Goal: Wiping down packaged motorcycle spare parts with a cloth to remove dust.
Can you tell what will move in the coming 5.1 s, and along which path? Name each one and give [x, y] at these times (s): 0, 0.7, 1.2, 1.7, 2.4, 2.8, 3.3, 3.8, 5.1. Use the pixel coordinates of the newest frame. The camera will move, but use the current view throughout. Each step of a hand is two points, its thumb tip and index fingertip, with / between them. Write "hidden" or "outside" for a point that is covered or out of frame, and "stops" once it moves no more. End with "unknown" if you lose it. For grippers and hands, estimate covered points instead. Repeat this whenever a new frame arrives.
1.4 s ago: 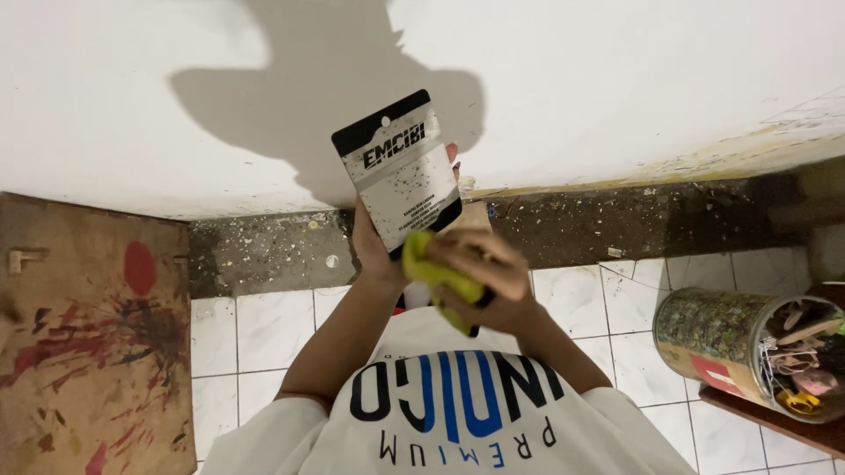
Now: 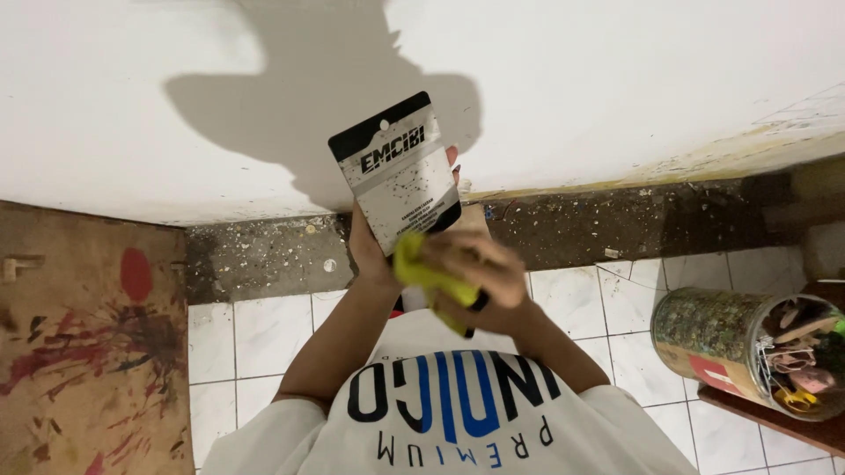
EMCIBI brake pad package: [397, 175] [409, 180] [427, 191] [439, 195] [447, 226] [442, 225] [466, 192] [438, 211] [433, 219]
yellow microfiber cloth: [436, 277] [487, 228] [469, 239] [432, 263] [488, 210] [481, 214] [436, 253] [499, 191] [528, 221]
left hand: [344, 180]/[403, 139] [360, 186]/[406, 164] [426, 220]/[430, 186] [392, 205]/[439, 196] [431, 216]/[453, 207] [431, 225]/[454, 218] [411, 221]/[455, 217] [434, 250]/[423, 226] [407, 201]/[418, 194]
right hand: [431, 285]/[427, 249] [482, 228]/[489, 196] [460, 239]/[468, 204] [432, 264]/[438, 226] [487, 196]/[497, 157] [476, 207]/[487, 166] [430, 249]/[437, 214] [501, 171]/[517, 144] [529, 196]/[539, 176]

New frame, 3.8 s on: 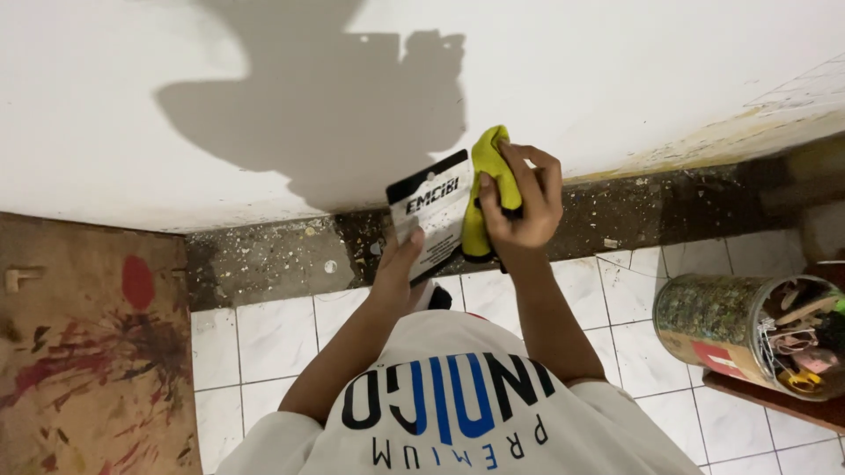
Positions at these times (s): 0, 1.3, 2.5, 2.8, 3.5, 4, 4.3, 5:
EMCIBI brake pad package: [430, 214] [425, 223] [429, 228] [429, 217] [418, 204] [423, 200] [418, 199] [443, 195]
yellow microfiber cloth: [487, 191] [519, 220] [459, 224] [443, 235] [441, 249] [431, 278] [449, 253] [452, 253]
left hand: [428, 253]/[416, 230] [398, 206]/[409, 198] [390, 201]/[465, 202] [382, 203]/[450, 202] [351, 185]/[437, 157] [353, 187]/[425, 148] [334, 187]/[431, 152] [411, 172]/[467, 166]
right hand: [489, 172]/[503, 144] [519, 195]/[528, 174] [454, 221]/[463, 186] [437, 228]/[442, 197] [435, 246]/[441, 224] [421, 283]/[421, 256] [443, 255]/[444, 221] [447, 251]/[445, 225]

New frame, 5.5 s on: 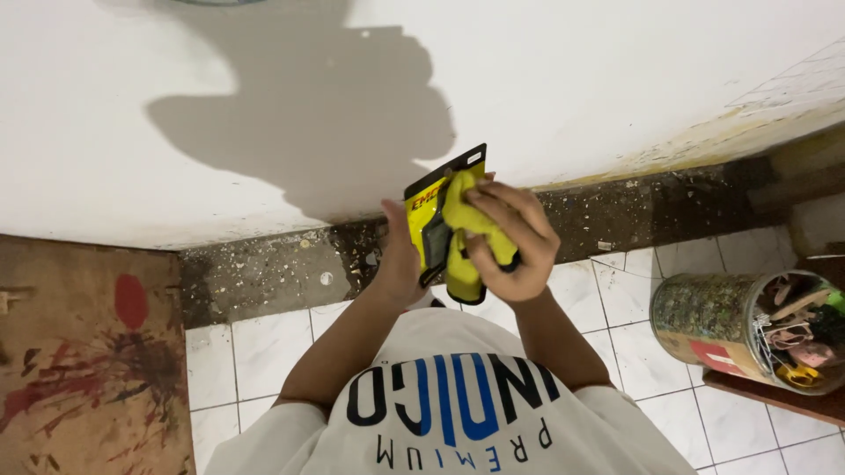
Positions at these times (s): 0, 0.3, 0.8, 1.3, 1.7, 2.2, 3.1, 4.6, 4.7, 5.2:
EMCIBI brake pad package: [437, 216] [429, 211] [397, 196] [406, 209] [397, 207] [406, 207] [420, 201] [408, 212] [403, 209] [400, 201]
yellow microfiber cloth: [471, 235] [551, 205] [523, 216] [437, 217] [432, 231] [437, 253] [450, 246] [441, 240] [433, 247] [416, 277]
left hand: [380, 190]/[463, 181] [369, 187]/[444, 157] [325, 179]/[404, 154] [396, 243]/[399, 204] [326, 209]/[415, 166] [360, 221]/[423, 184] [381, 234]/[434, 172] [347, 208]/[434, 175] [343, 196]/[430, 167] [359, 188]/[415, 169]
right hand: [474, 223]/[477, 194] [568, 182]/[577, 156] [539, 195]/[518, 171] [427, 218]/[435, 184] [424, 235]/[418, 214] [433, 249]/[420, 233] [439, 264]/[434, 242] [438, 236]/[433, 215] [429, 247]/[425, 225] [413, 276]/[406, 253]

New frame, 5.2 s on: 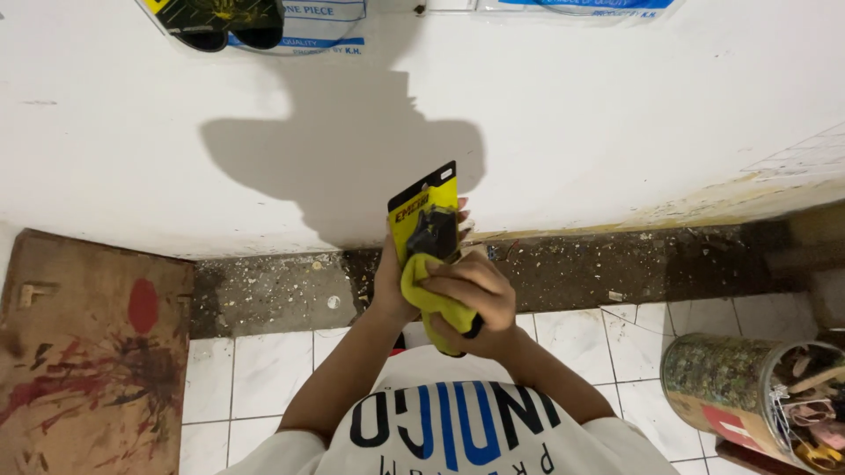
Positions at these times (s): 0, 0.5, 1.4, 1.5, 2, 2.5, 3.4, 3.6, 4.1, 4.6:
EMCIBI brake pad package: [425, 227] [427, 227] [427, 227] [427, 231] [429, 229] [410, 214] [413, 218] [417, 223] [429, 234] [431, 237]
yellow microfiber cloth: [436, 301] [435, 298] [446, 282] [450, 268] [462, 250] [460, 282] [459, 259] [459, 269] [470, 246] [466, 253]
left hand: [387, 212]/[441, 198] [391, 224]/[435, 203] [373, 238]/[456, 205] [377, 238]/[458, 210] [390, 224]/[445, 214] [336, 226]/[426, 176] [354, 238]/[428, 189] [357, 239]/[436, 193] [383, 237]/[443, 218] [391, 246]/[444, 225]
right hand: [433, 300]/[429, 277] [433, 302]/[425, 282] [445, 281]/[443, 256] [450, 265]/[446, 241] [458, 253]/[458, 231] [454, 285]/[454, 263] [461, 259]/[456, 236] [453, 270]/[450, 250] [470, 242]/[467, 220] [468, 249]/[463, 224]

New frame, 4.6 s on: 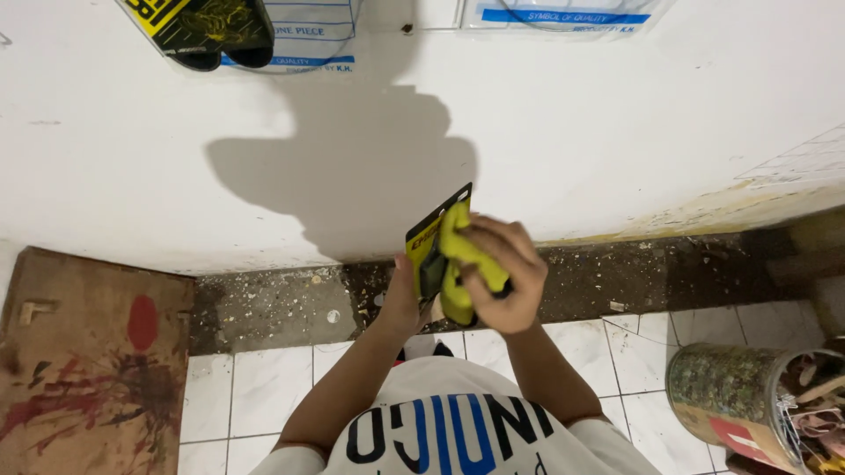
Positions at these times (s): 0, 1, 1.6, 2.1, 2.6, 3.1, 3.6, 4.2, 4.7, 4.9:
EMCIBI brake pad package: [430, 248] [434, 246] [446, 232] [432, 253] [430, 252] [416, 237] [417, 240] [424, 252] [435, 252] [426, 233]
yellow microfiber cloth: [465, 263] [463, 272] [468, 284] [474, 266] [479, 265] [431, 306] [436, 311] [468, 263] [467, 258] [443, 291]
left hand: [391, 257]/[443, 236] [415, 250]/[446, 258] [415, 240]/[452, 211] [393, 249]/[436, 251] [393, 261]/[429, 236] [347, 231]/[438, 212] [367, 231]/[429, 211] [377, 248]/[426, 234] [397, 225]/[441, 228] [379, 215]/[446, 214]
right hand: [466, 259]/[461, 235] [460, 268]/[452, 248] [460, 276]/[450, 254] [473, 247]/[468, 229] [471, 248]/[470, 229] [427, 317]/[413, 299] [433, 307]/[421, 288] [463, 262]/[462, 244] [462, 255]/[460, 230] [437, 295]/[434, 269]

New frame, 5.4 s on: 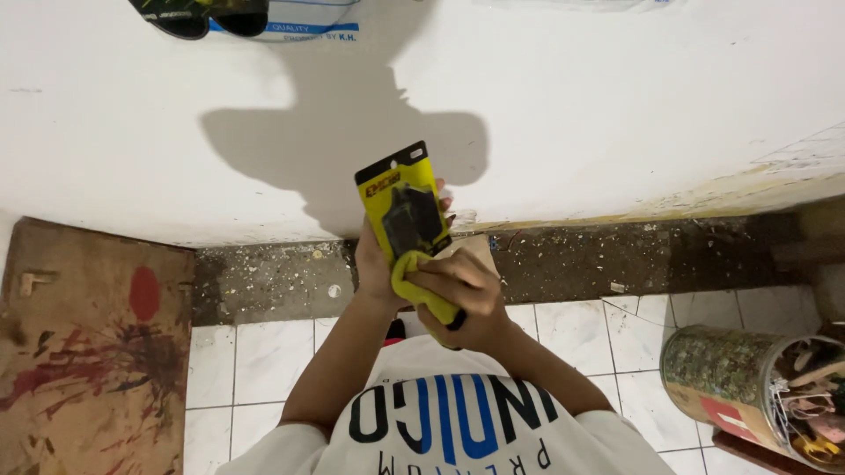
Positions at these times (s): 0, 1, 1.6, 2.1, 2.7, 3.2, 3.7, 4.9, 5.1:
EMCIBI brake pad package: [404, 208] [417, 216] [429, 226] [414, 217] [396, 207] [403, 209] [412, 215] [439, 226] [413, 202]
yellow microfiber cloth: [424, 290] [455, 269] [473, 237] [473, 245] [465, 261] [462, 270] [460, 271] [468, 243] [452, 278]
left hand: [370, 200]/[419, 183] [362, 198]/[442, 181] [382, 206]/[440, 199] [356, 199]/[424, 187] [322, 198]/[415, 162] [349, 173]/[437, 164] [351, 197]/[436, 176] [391, 207]/[459, 190] [372, 195]/[445, 180]
right hand: [424, 292]/[415, 270] [455, 259]/[450, 238] [469, 233]/[468, 210] [473, 230]/[470, 214] [461, 253]/[457, 234] [455, 269]/[452, 244] [458, 263]/[450, 244] [465, 245]/[460, 223] [450, 268]/[446, 251]

